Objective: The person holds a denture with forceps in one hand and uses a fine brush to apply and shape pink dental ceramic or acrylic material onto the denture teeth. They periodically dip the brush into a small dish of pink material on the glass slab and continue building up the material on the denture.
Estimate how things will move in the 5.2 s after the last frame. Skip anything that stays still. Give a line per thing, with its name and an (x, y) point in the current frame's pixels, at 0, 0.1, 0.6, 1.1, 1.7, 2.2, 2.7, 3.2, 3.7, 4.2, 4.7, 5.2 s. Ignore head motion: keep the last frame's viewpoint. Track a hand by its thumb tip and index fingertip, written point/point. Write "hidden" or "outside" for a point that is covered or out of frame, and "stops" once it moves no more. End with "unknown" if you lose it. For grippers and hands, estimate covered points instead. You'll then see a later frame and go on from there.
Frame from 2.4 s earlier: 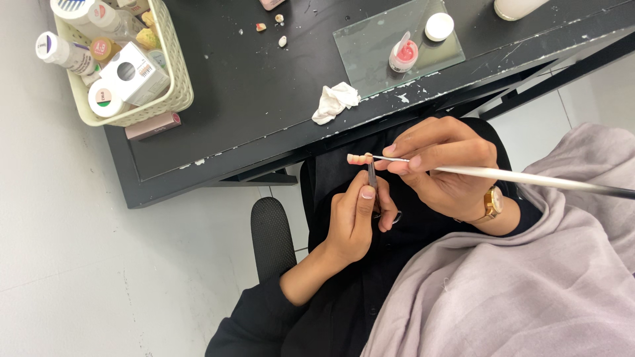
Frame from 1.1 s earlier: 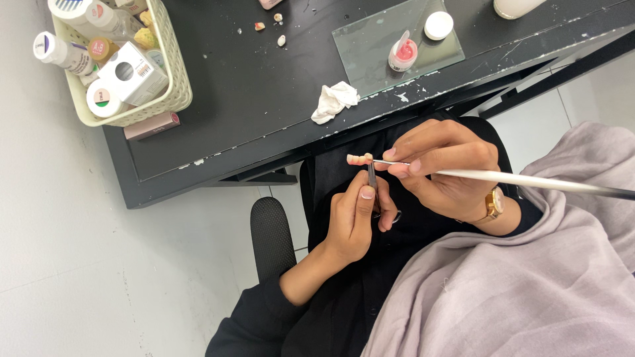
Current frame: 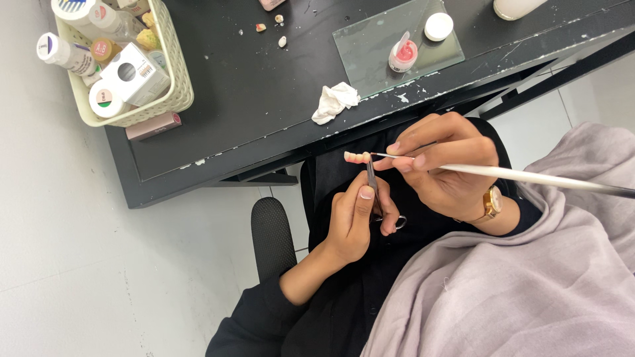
fine brush with white and black handle: (501, 173) (501, 173) (500, 183) (501, 183) (501, 180) (501, 177) (498, 160) (498, 176) (499, 174) (498, 173) (498, 156) (498, 156)
denture with pink gum: (356, 158) (356, 153) (356, 154) (356, 155) (354, 155) (354, 155) (351, 148) (352, 149) (352, 150) (352, 150) (356, 143) (354, 138)
right hand: (395, 160)/(414, 158) (394, 160)/(415, 158) (387, 161)/(411, 156) (387, 163)/(411, 156) (384, 161)/(411, 155) (384, 158)/(411, 151) (391, 154)/(416, 143) (383, 161)/(406, 151) (386, 159)/(408, 151) (385, 160)/(407, 152) (397, 149)/(422, 136) (394, 151)/(425, 136)

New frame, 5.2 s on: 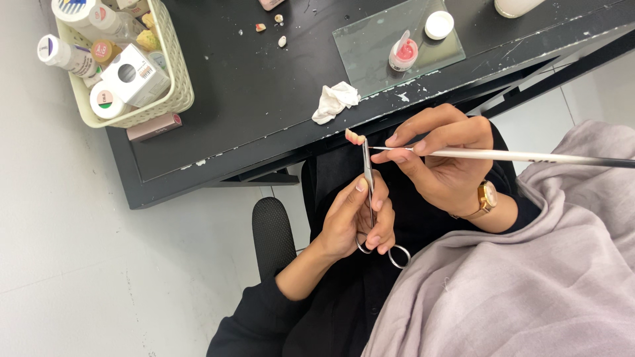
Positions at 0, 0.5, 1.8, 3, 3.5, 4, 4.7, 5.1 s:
fine brush with white and black handle: (499, 155) (500, 162) (485, 132) (509, 137) (505, 163) (504, 180) (505, 185) (505, 185)
denture with pink gum: (354, 138) (355, 140) (348, 153) (367, 142) (359, 145) stops
right hand: (394, 150)/(426, 136) (390, 151)/(423, 142) (419, 135)/(456, 117) (449, 144)/(481, 123) (429, 154)/(467, 140) (418, 160)/(452, 147) (410, 163)/(445, 150) (411, 163)/(444, 151)

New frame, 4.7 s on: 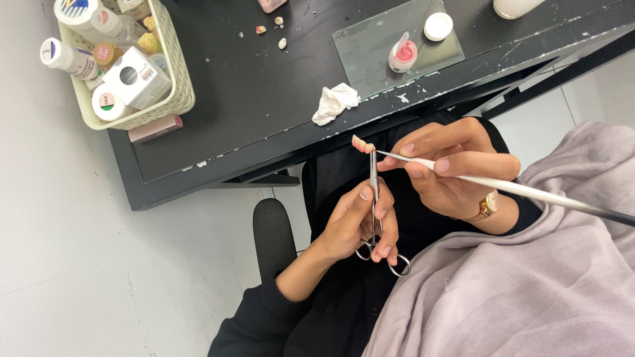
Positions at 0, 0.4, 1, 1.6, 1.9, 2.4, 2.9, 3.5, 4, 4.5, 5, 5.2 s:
fine brush with white and black handle: (504, 185) (504, 185) (517, 32) (490, 37) (495, 30) (518, 32) (503, 120) (500, 166) (503, 170) (502, 175) (503, 178) (503, 172)
left hand: (359, 185)/(379, 212) (359, 186)/(379, 213) (362, 175)/(378, 199) (364, 177)/(381, 199) (363, 176)/(380, 200) (364, 176)/(385, 191) stops
right hand: (410, 164)/(444, 151) (411, 164)/(443, 152) (441, 45)/(466, 14) (428, 44)/(438, 21) (427, 43)/(443, 20) (451, 43)/(484, 29) (432, 135)/(468, 114) (416, 153)/(455, 143) (413, 148)/(450, 144) (404, 149)/(438, 149) (408, 151)/(442, 152) (414, 149)/(450, 147)

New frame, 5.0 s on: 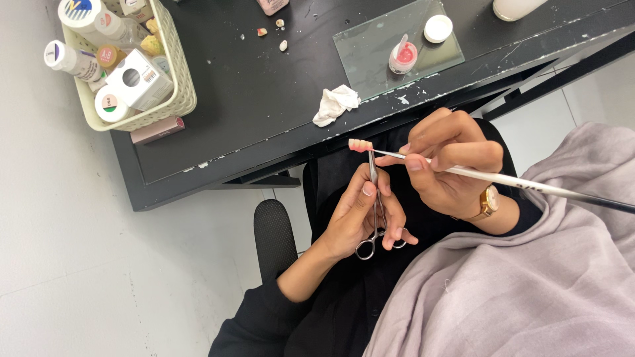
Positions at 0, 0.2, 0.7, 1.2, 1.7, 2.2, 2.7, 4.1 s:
fine brush with white and black handle: (503, 179) (503, 173) (504, 176) (504, 175) (507, 161) (512, 33) (486, 39) (499, 176)
right hand: (409, 152)/(442, 153) (414, 150)/(450, 148) (414, 151)/(449, 151) (413, 149)/(448, 148) (432, 136)/(468, 130) (453, 42)/(497, 9) (429, 47)/(447, 31) (401, 159)/(434, 162)

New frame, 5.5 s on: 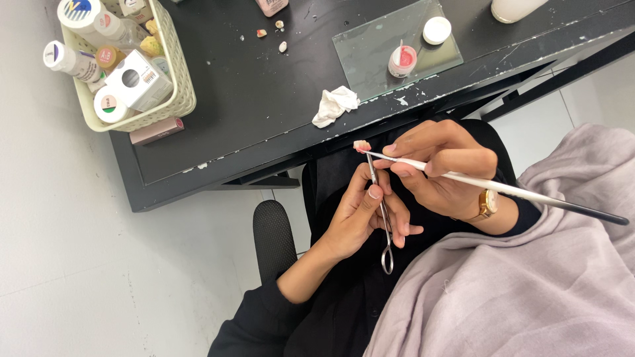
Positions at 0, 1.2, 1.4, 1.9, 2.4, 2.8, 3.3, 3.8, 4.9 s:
fine brush with white and black handle: (494, 185) (495, 185) (498, 186) (496, 187) (502, 148) (523, 35) (487, 56) (491, 52) (489, 69)
right hand: (394, 164)/(433, 173) (396, 161)/(433, 169) (396, 161)/(435, 176) (393, 160)/(432, 177) (425, 143)/(456, 134) (458, 36)/(484, 33) (424, 50)/(437, 51) (418, 54)/(440, 52) (419, 57)/(439, 53)

